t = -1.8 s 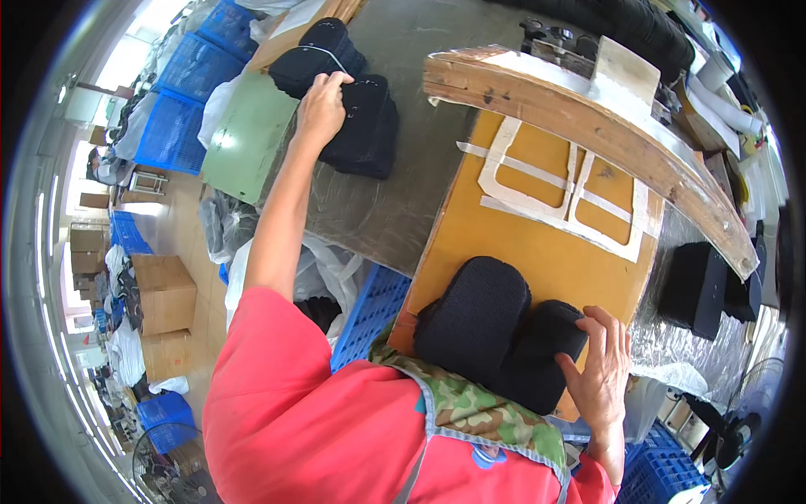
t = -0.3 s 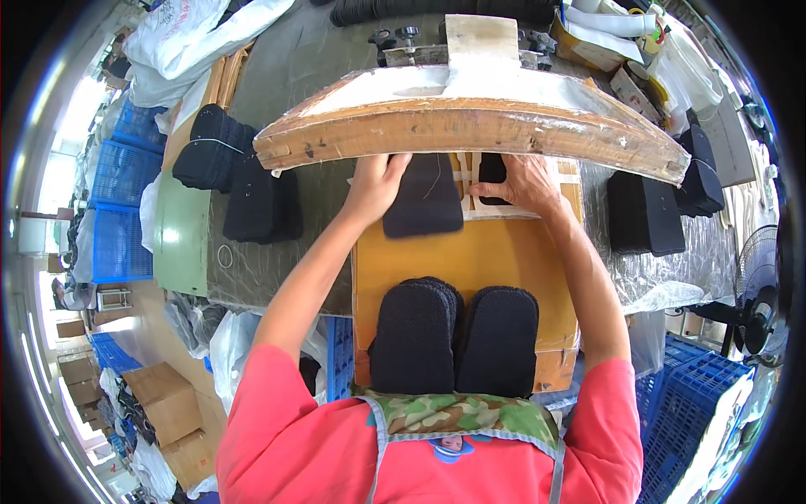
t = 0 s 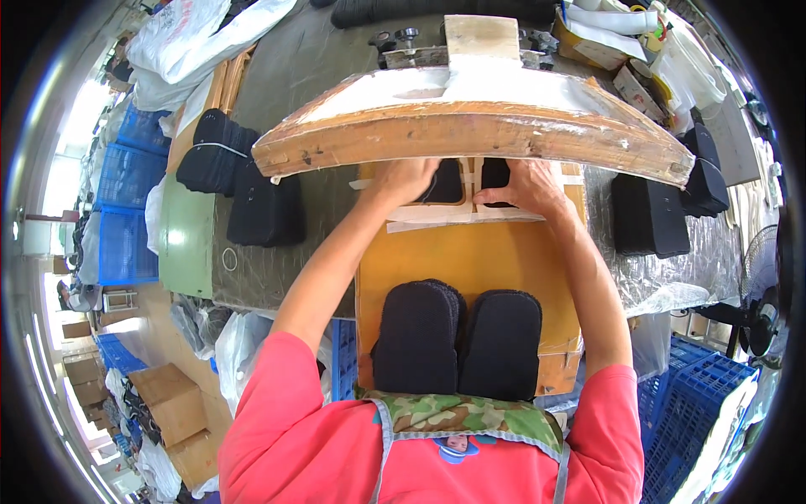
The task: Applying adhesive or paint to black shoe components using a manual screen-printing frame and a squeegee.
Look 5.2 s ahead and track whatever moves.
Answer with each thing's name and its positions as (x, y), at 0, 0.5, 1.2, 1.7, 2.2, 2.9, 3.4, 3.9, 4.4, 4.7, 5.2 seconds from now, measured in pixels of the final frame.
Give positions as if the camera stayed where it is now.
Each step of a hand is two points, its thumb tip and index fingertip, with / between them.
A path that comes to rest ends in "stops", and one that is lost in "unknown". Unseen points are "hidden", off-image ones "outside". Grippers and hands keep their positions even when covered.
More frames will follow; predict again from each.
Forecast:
wooden screen-printing frame: (476, 113) (476, 113) (476, 113) (476, 113) (448, 151) (454, 156) (452, 157) (447, 159) (430, 139) (436, 107) (473, 101)
wooden squeegee: (482, 48) (482, 48) (482, 48) (482, 48) (482, 48) (511, 186) (457, 166) (453, 179) (469, 49) stops
left hand: (441, 153)/(434, 135) (447, 160)/(433, 134) (457, 157)/(445, 135) (421, 150)/(413, 130) (281, 212)/(325, 171) (370, 233)/(371, 228) (372, 234)/(373, 228) (372, 235)/(372, 230) (297, 215)/(323, 180) (249, 164)/(274, 110) (397, 163)/(401, 147)
right hand: (475, 197)/(497, 131) (488, 163)/(503, 140) (494, 160)/(506, 140) (495, 169)/(508, 142) (499, 318)/(480, 281) (538, 180)/(528, 172) (481, 179)/(478, 166) (487, 169)/(475, 157) (584, 161)/(560, 134) (533, 192)/(530, 170) (523, 154)/(531, 138)

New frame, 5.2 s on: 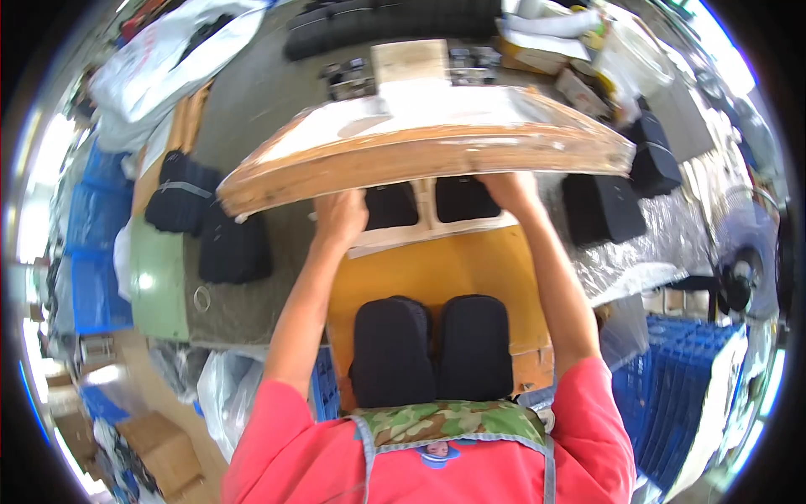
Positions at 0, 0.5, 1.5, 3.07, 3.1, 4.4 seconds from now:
black fabric shoe piece: (385, 202) (377, 202) (224, 237) stops
black fabric shoe piece: (467, 195) (621, 192) (615, 199) stops
black fabric shoe piece: (390, 352) (390, 352) (390, 352) (397, 355) (398, 355) (376, 338)
black fabric shoe piece: (475, 346) (475, 346) (475, 346) (471, 349) (472, 348) (459, 193)
left hand: (353, 190)/(356, 175) (342, 193)/(336, 175) (206, 241)/(207, 228) (394, 348)/(399, 298) (394, 349)/(398, 299) (342, 321)/(354, 297)
right hand: (472, 167)/(479, 151) (640, 183)/(639, 160) (616, 215)/(653, 181) (494, 324)/(482, 300) (493, 324)/(481, 300) (434, 184)/(451, 148)

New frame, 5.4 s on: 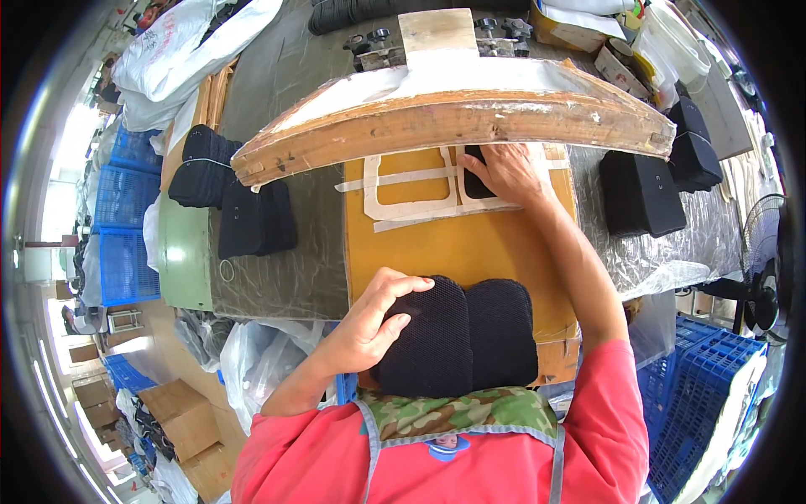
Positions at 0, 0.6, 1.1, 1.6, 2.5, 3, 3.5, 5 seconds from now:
wooden screen-printing frame: (451, 103) (451, 103) (451, 103) (451, 103) (420, 103) (424, 152) (428, 150) (435, 145)
wooden squeegee: (438, 42) (438, 42) (438, 42) (438, 42) (438, 42) (438, 42) (437, 151) (447, 42)
black fabric shoe piece: (424, 335) (397, 203) (422, 175) (422, 174) (410, 174) stops
left hand: (403, 319)/(424, 285) (369, 171)/(373, 159) (426, 152)/(410, 136) (425, 155)/(416, 129) (263, 150)/(270, 129) (331, 238)/(354, 216) (365, 237)/(367, 230) (293, 230)/(312, 196)
right hand: (461, 159)/(473, 126) (458, 191)/(474, 121) (463, 183)/(479, 127) (470, 158)/(485, 127) (496, 156)/(504, 129) (501, 294)/(483, 266) (449, 153)/(439, 140) (554, 89)/(531, 58)

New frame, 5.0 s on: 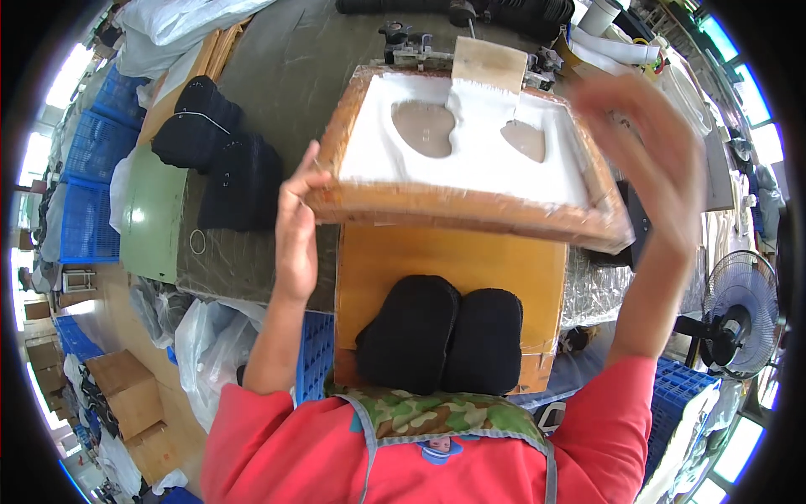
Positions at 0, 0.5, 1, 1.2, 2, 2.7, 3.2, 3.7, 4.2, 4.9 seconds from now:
wooden screen-printing frame: (466, 151) (476, 109) stops
black fabric shoe piece: (419, 173) (419, 173) (414, 175) (414, 175) (232, 178) stops
black fabric shoe piece: hidden (506, 187) (662, 232) (654, 227) (644, 228) stops
black fabric shoe piece: (411, 333) (411, 333) (411, 333) (411, 333) (411, 333) (411, 333) (411, 333) (409, 333) (406, 330) (425, 178)
black fabric shoe piece: (485, 341) (485, 341) (485, 341) (485, 341) (485, 341) (484, 343) (513, 198) (497, 189) stops
left hand: (303, 209)/(325, 175) (326, 147)/(336, 137) (386, 155)/(390, 124) (383, 145)/(379, 120) (210, 168)/(213, 156) (226, 187)/(232, 184) (306, 252)/(312, 236) (402, 319)/(422, 282) (390, 281)/(401, 258) (436, 175)/(428, 144)
right hand: (605, 136)/(590, 102) (519, 161)/(522, 142) (652, 214)/(662, 187) (651, 216)/(654, 192) (634, 239)/(665, 215) (506, 341)/(514, 289) (538, 167)/(540, 153) (480, 166)/(493, 142) (470, 195)/(495, 140) (475, 182)/(499, 149)

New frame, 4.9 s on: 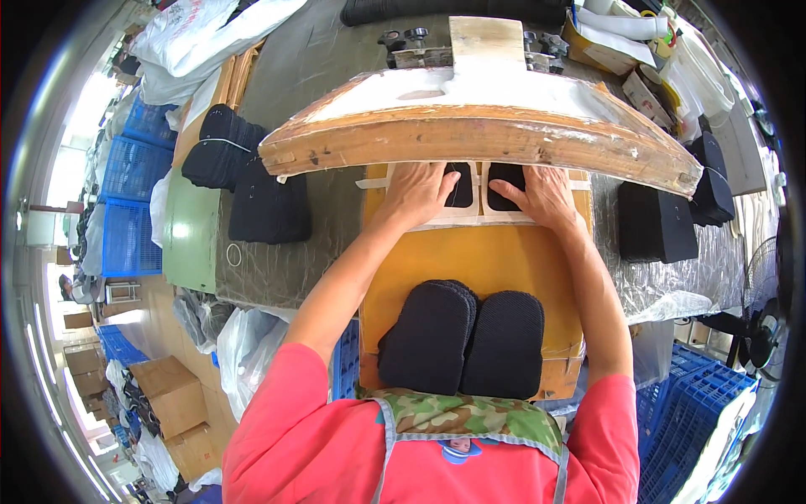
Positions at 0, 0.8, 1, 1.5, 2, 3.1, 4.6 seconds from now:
wooden screen-printing frame: (484, 113) (484, 113) (484, 113) (470, 108) (457, 161) (449, 166) (478, 111)
wooden squeegee: (487, 48) (487, 48) (487, 48) (487, 48) (487, 48) (512, 115) (489, 52)
left hand: (455, 178)/(445, 148) (446, 156)/(440, 146) (439, 155)/(438, 146) (284, 130)/(288, 108) (357, 231)/(372, 225) (375, 235)/(376, 232) (400, 166)/(396, 154)
right hand: (494, 183)/(518, 146) (503, 175)/(520, 141) (503, 175)/(520, 147) (525, 168)/(533, 145) (522, 163)/(509, 115) (540, 114)/(528, 103) (536, 156)/(543, 138)

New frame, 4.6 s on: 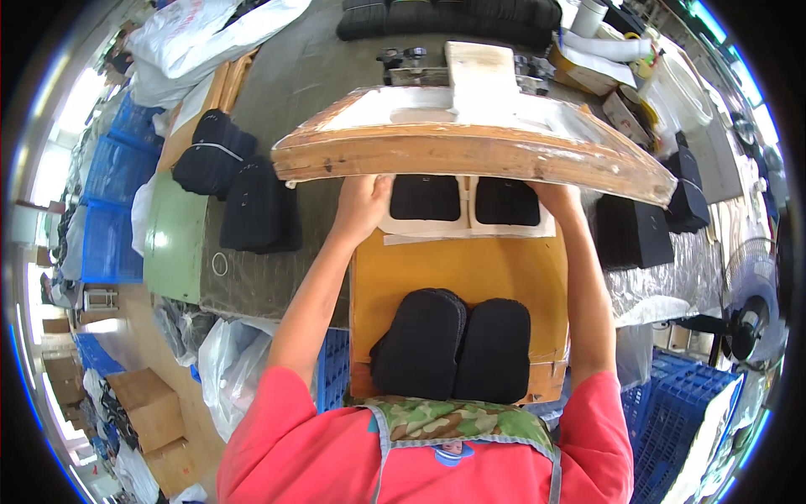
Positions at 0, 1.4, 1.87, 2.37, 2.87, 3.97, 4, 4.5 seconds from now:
black fabric shoe piece: (424, 197) (258, 203) (249, 207) stops
black fabric shoe piece: (508, 202) (649, 228) stops
black fabric shoe piece: (418, 344) (418, 344) (418, 344) (419, 346) (405, 224) (434, 195) stops
black fabric shoe piece: (494, 350) (495, 353) (490, 353) (504, 203) (500, 200) stops
left hand: (391, 180)/(387, 168) (233, 201)/(237, 185) (390, 322)/(404, 287) (414, 333)/(424, 324) (382, 193)/(383, 177) (448, 180)/(440, 156) (449, 180)/(443, 159) (434, 165)/(432, 153)
right hand: (519, 173)/(526, 155) (516, 348)/(520, 298) (525, 328)/(525, 314) (505, 169)/(510, 153) (487, 184)/(502, 161) (473, 204)/(494, 161) (472, 205)/(493, 163) (482, 185)/(499, 158)

